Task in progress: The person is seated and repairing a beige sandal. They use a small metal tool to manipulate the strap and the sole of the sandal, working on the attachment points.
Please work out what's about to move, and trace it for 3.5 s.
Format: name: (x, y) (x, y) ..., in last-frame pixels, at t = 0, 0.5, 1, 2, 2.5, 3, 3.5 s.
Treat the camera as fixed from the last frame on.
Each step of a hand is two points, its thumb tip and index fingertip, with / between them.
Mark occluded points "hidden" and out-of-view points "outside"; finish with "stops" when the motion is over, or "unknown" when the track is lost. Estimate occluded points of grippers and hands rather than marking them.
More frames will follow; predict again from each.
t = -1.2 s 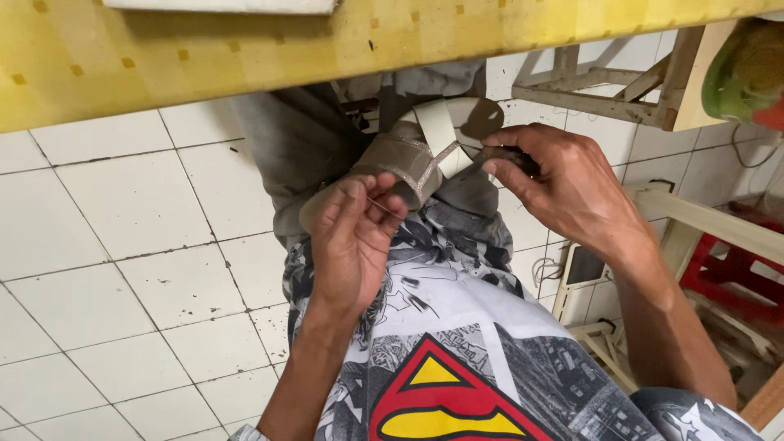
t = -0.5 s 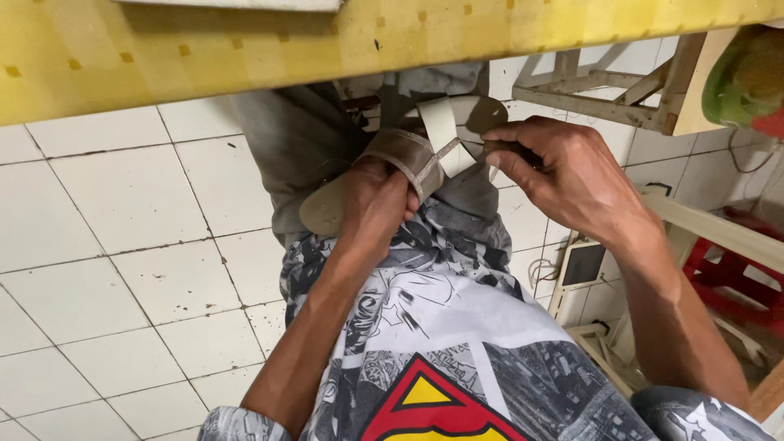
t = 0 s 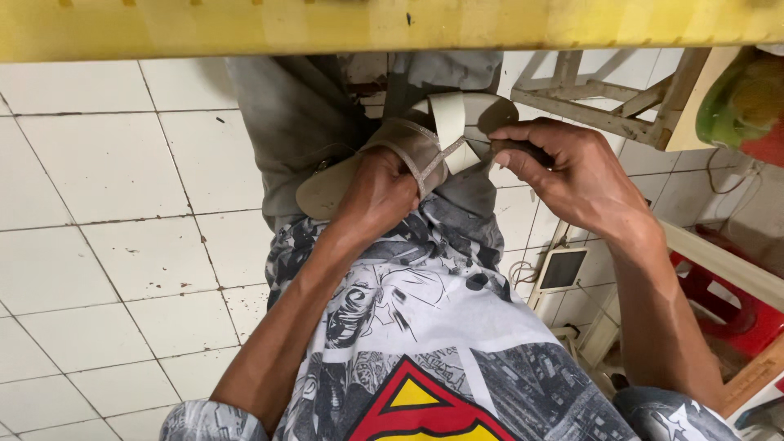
dark-handled metal awl: (508, 147) (504, 149) (497, 149) (483, 151) (478, 149) (474, 147) (480, 152)
left hand: (415, 177)/(424, 193) (429, 166)/(429, 164) (434, 162)/(442, 169) (431, 171)/(424, 194) (423, 175)/(422, 206) (420, 178)/(426, 198) (412, 179)/(427, 188)
right hand: (499, 159)/(489, 134) (495, 160)/(487, 137) (488, 161)/(483, 137) (483, 153)/(486, 156) (478, 161)/(502, 176) (469, 152)/(489, 156) (465, 149)/(495, 159)

